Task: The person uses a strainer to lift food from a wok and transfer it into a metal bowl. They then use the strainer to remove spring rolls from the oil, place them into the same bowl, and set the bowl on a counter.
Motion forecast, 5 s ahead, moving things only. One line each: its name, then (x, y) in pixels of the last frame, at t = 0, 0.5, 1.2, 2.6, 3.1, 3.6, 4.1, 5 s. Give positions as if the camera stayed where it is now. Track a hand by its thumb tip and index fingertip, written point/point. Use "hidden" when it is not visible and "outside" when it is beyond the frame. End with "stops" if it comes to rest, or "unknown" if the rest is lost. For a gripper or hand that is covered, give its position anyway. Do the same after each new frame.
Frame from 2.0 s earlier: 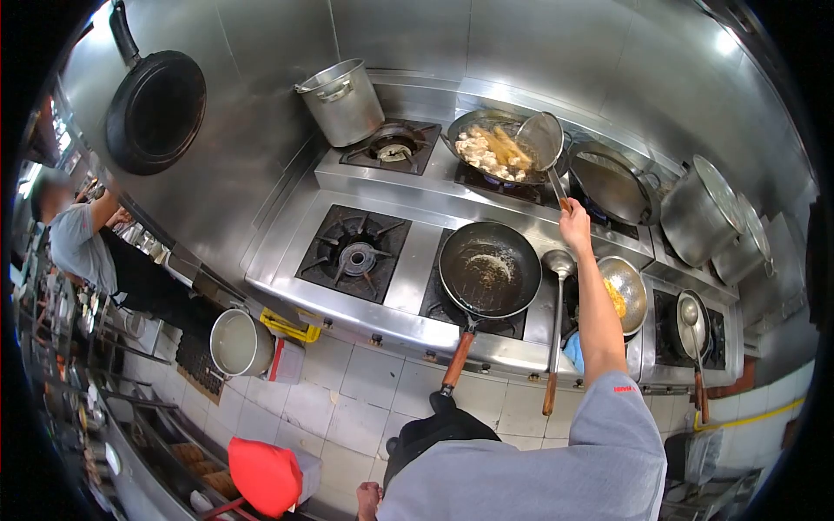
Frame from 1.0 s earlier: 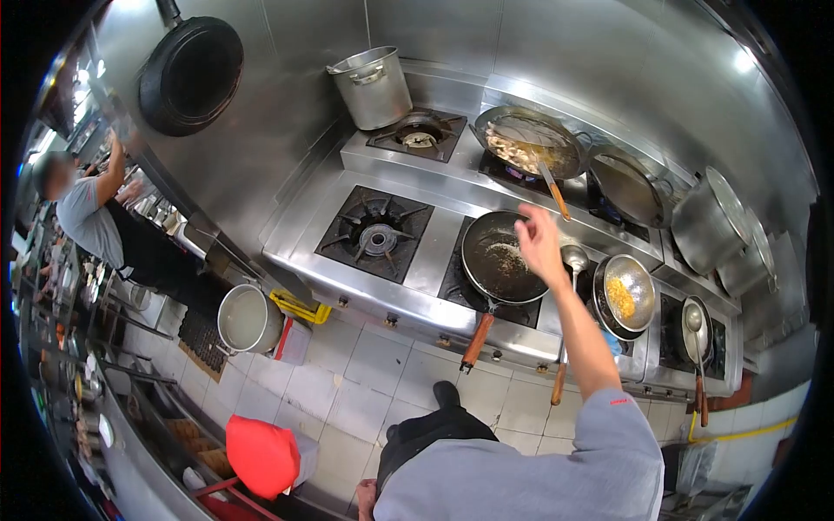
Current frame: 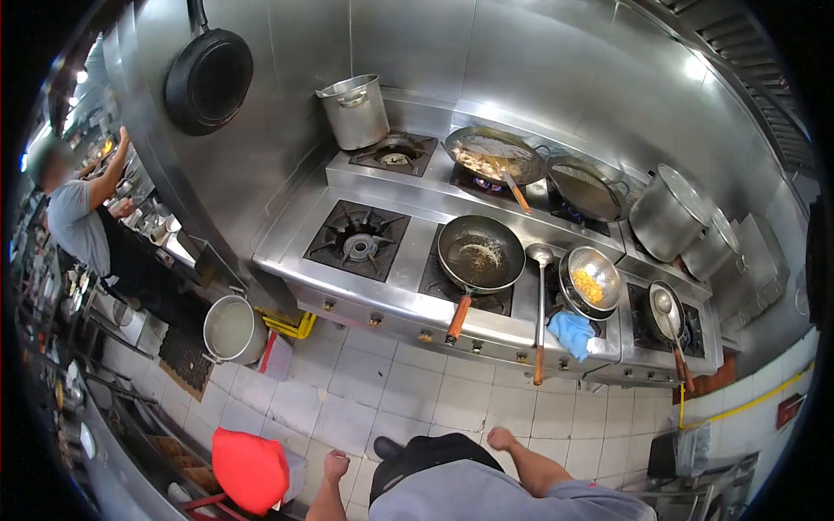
left hand: (346, 456)/(344, 454) (402, 483)/(399, 483) (377, 487)/(376, 487) (361, 520)/(362, 519) (360, 514)/(362, 514) (358, 511)/(360, 511) (352, 500)/(354, 499) (360, 507)/(360, 506)
right hand: (488, 437)/(488, 436) (514, 440)/(511, 441) (491, 465)/(489, 464) (475, 471)/(474, 468) (471, 464)/(468, 461) (478, 465)/(477, 467) stops

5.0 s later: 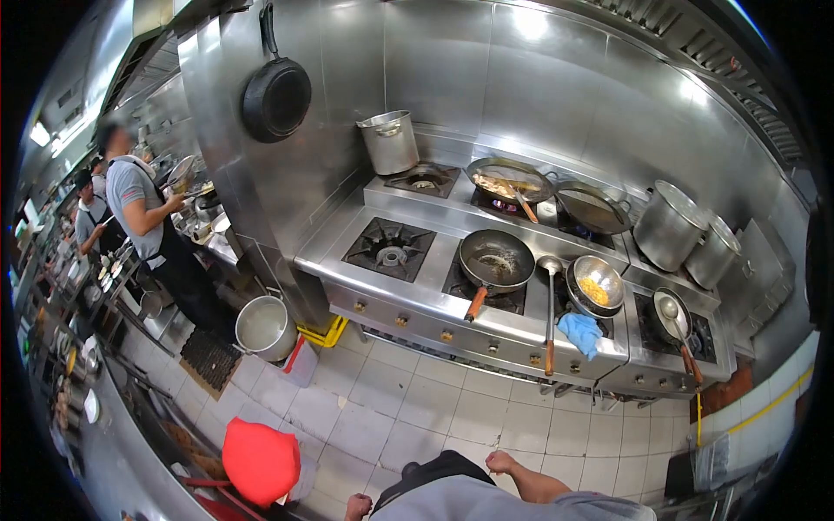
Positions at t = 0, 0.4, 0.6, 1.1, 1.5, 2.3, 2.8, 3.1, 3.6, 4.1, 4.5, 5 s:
left hand: (371, 498)/(371, 497) (369, 496)/(370, 495) (367, 495)/(368, 495) (367, 495)/(368, 496) (368, 498)/(370, 500) (366, 502)/(367, 502) (365, 496)/(366, 497) (366, 497)/(367, 498) (367, 502)/(368, 502) (368, 508)/(369, 508) outside outside
right hand: (489, 461)/(488, 461) (490, 464)/(488, 465) (487, 463)/(487, 463) (487, 461)/(487, 461) (488, 463)/(487, 463) (483, 461)/(482, 460) (486, 461)/(484, 460) (487, 463)/(485, 463) (485, 461)/(483, 460) (484, 444)/(482, 446) (492, 386)/(492, 386) (490, 345)/(492, 350)

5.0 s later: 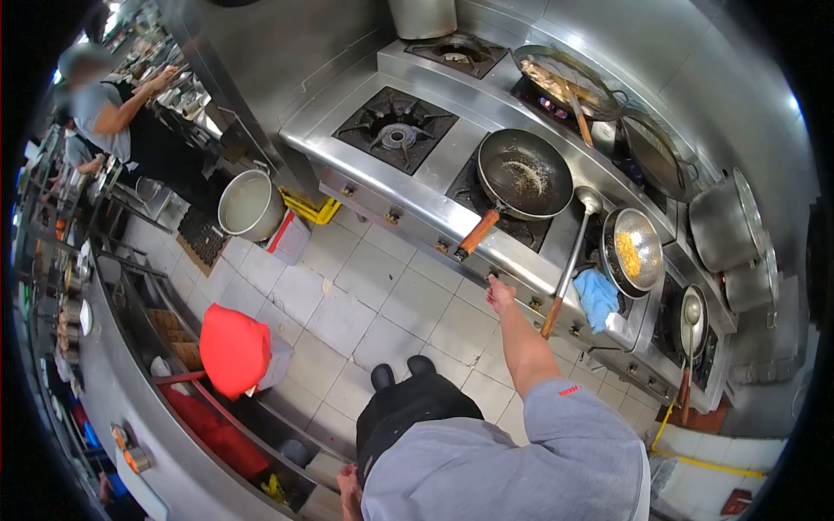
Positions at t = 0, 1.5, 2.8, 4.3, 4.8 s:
perforated metal bowl: hidden hidden outside hidden (151, 468)
left hand: (355, 463)/(355, 463) (366, 471)/(369, 474) (240, 491)/(238, 490) unknown
right hand: (490, 273)/(491, 280) (491, 275)/(493, 280) (390, 358)/(395, 359) unknown

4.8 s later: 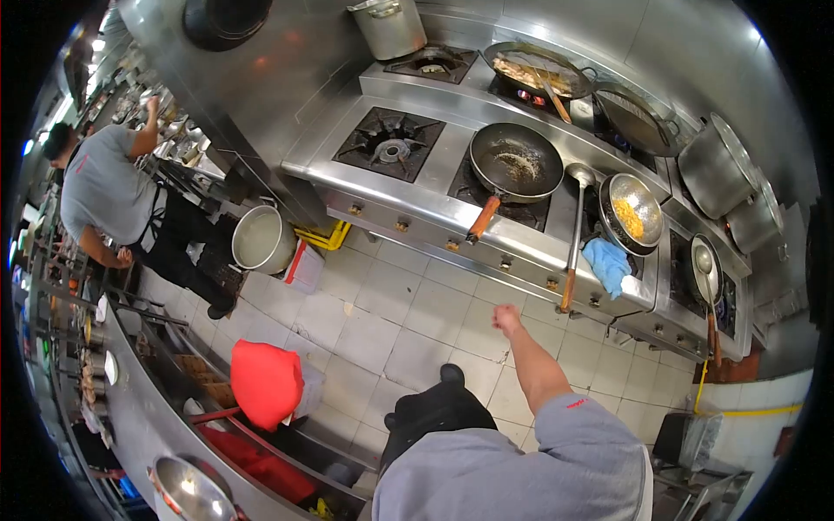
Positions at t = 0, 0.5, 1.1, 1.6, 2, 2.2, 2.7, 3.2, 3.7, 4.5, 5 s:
mesh strainer with wooden handle: (541, 74) (541, 74) (541, 74) (541, 74) (541, 74) (541, 74) (541, 74) (541, 74) (538, 70) (582, 71) (579, 74)
perforated metal bowl: (193, 492) (317, 404) (321, 406) (328, 402) (332, 397) (328, 378) (294, 283) (298, 255) (328, 232) (363, 215) (368, 213)
left hand: outside/(236, 519) (326, 465)/(323, 455) (334, 468)/(333, 463) (338, 466)/(339, 463) (343, 462)/(342, 459) (336, 448)/(336, 446) (296, 363)/(297, 363) (296, 335)/(297, 334) (324, 313)/(326, 311) (351, 297)/(350, 297) (350, 293)/(348, 292)
right hand: (494, 305)/(494, 306) (504, 261)/(506, 266) (505, 259)/(501, 265) (506, 260)/(501, 266) (505, 260)/(499, 265) (506, 260)/(501, 264) (508, 261)/(501, 266) (479, 273)/(476, 278) (559, 101)/(567, 92) (616, 98)/(617, 97) (597, 91)/(594, 93)

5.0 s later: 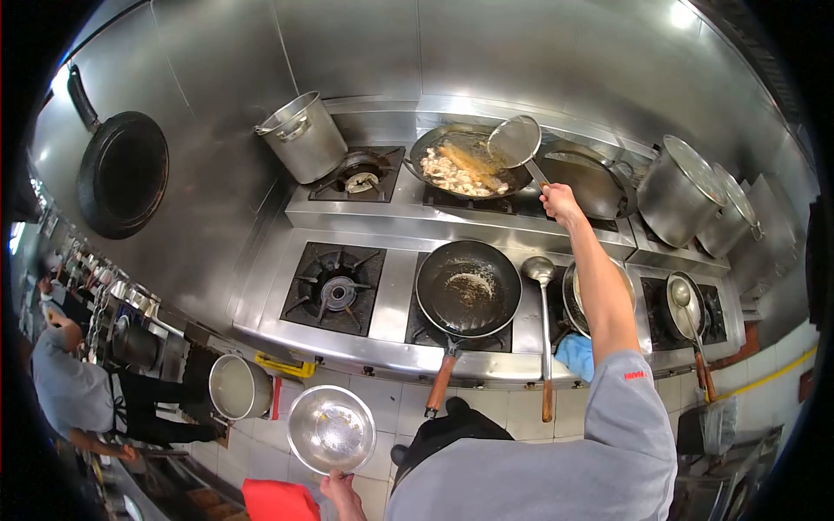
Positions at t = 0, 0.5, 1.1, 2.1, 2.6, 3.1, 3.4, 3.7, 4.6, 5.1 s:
mesh strainer with wooden handle: (517, 145) (508, 138) (499, 150) (504, 156) (484, 172) (459, 169) (472, 161) (468, 170) (474, 173) (460, 171)
right hand: (544, 184)/(542, 187) (534, 187)/(535, 186) (556, 202)/(554, 202) (576, 196)/(572, 196) (542, 207)/(540, 209) (510, 209)/(509, 212) (532, 205)/(528, 207) (527, 211)/(525, 214) (516, 222)/(514, 225) (498, 215)/(498, 215)

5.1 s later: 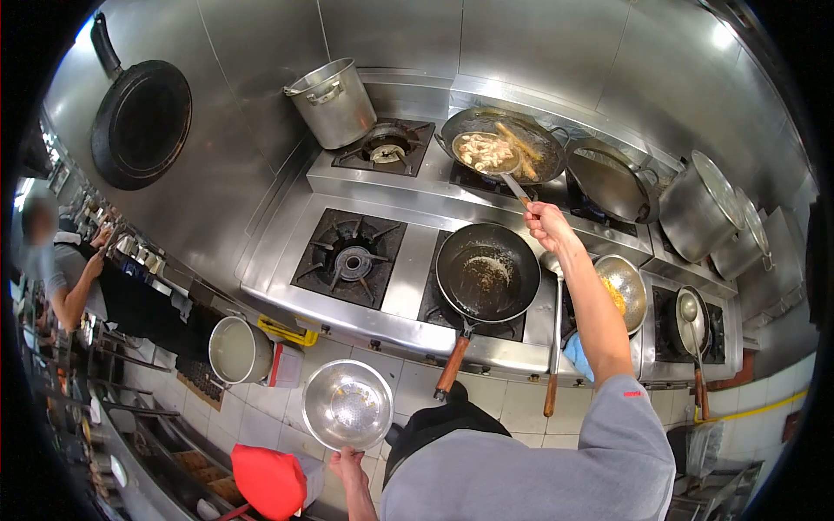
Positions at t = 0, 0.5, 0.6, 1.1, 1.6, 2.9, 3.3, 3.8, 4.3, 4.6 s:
mesh strainer with wooden handle: (489, 155) (493, 150) (498, 142) (514, 82) (510, 136) (514, 142) (541, 76) (544, 76) (522, 140) (467, 152)
perforated metal bowl: (348, 406) (344, 402) (344, 401) (346, 394) (343, 397) (330, 359) (353, 289) (384, 251) (392, 253) (404, 237)
fried meat pieces: (485, 151) (490, 146) (494, 139) (508, 77) (506, 133) (509, 139) (537, 72) (539, 70) (517, 134) (463, 143)
left hand: (350, 444)/(349, 441) (346, 441)/(345, 438) (346, 440)/(345, 437) (347, 434)/(343, 434) (345, 436)/(343, 434) (324, 401)/(324, 401) (333, 335)/(334, 334) (354, 294)/(354, 294) (365, 289)/(367, 285) (379, 266)/(380, 265)
right hand: (530, 202)/(530, 203) (534, 206)/(532, 207) (538, 199)/(536, 200) (559, 145)/(557, 146) (559, 172)/(558, 175) (574, 173)/(571, 174) (597, 150)/(597, 154) (603, 152)/(603, 156) (574, 204)/(570, 204) (556, 276)/(549, 257)

